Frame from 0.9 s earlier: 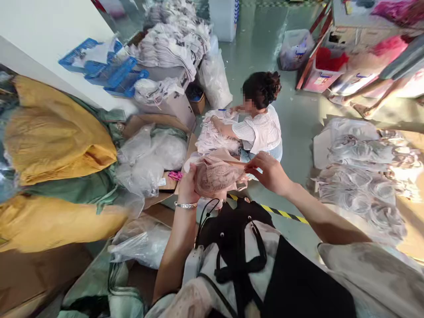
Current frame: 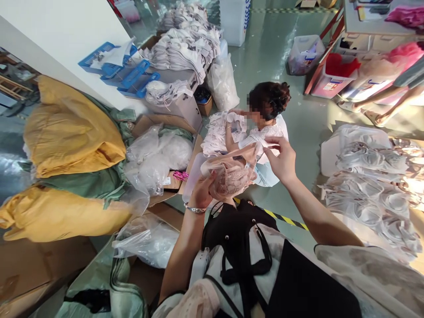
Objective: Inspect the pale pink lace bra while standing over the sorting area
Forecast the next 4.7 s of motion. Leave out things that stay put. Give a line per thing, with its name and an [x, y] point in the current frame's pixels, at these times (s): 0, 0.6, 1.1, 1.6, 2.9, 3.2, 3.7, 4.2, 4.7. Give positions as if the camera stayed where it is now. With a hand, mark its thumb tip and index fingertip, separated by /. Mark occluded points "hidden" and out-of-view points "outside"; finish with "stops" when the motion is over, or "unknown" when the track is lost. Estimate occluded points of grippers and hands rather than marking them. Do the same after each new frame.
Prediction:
left hand: [216, 170]/[220, 165] [234, 183]/[233, 169] [239, 186]/[235, 171] [241, 188]/[237, 171] [244, 183]/[239, 171] stops
right hand: [262, 147]/[265, 142] [247, 172]/[251, 178] [254, 177]/[256, 184] [257, 180]/[258, 186] [251, 183]/[253, 188] stops

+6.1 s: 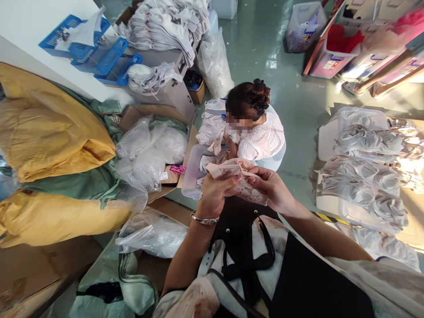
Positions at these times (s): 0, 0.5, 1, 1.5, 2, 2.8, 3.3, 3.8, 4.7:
pale pink lace bra: [238, 178] [239, 179] [240, 180] [239, 180] [239, 180] [240, 181] [241, 181] [240, 182] [217, 175]
left hand: [246, 178]/[236, 165] [243, 178]/[236, 166] [245, 179]/[238, 168] [245, 180]/[238, 168] [244, 180]/[238, 169] [244, 180]/[239, 170] [244, 181]/[239, 170] [244, 181]/[238, 171] [212, 170]/[211, 171]
right hand: [251, 178]/[248, 178] [250, 181]/[244, 175] [251, 181]/[243, 177] [251, 182]/[242, 177] [250, 183]/[243, 176] [251, 182]/[244, 178] [251, 183]/[246, 178] [250, 184]/[246, 179] [264, 150]/[267, 147]

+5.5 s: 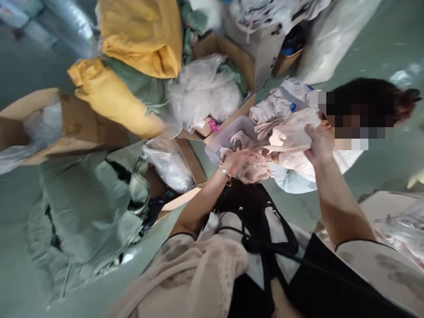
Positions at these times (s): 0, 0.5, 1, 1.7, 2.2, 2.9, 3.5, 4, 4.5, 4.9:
pale pink lace bra: [265, 161] [269, 160] [278, 154] [279, 169] [286, 176] [292, 176] [285, 169] [288, 167] [291, 168] [292, 167]
plain pale pink garment: [295, 137] [286, 198] hidden hidden hidden hidden hidden hidden hidden hidden
right hand: [297, 123]/[300, 125] [283, 195]/[279, 192] [289, 176]/[290, 180] [291, 184]/[280, 182] [292, 194]/[281, 187] [293, 199]/[285, 195] [295, 188]/[283, 189] [294, 187]/[286, 192] [299, 189]/[288, 189] [301, 192]/[291, 185]

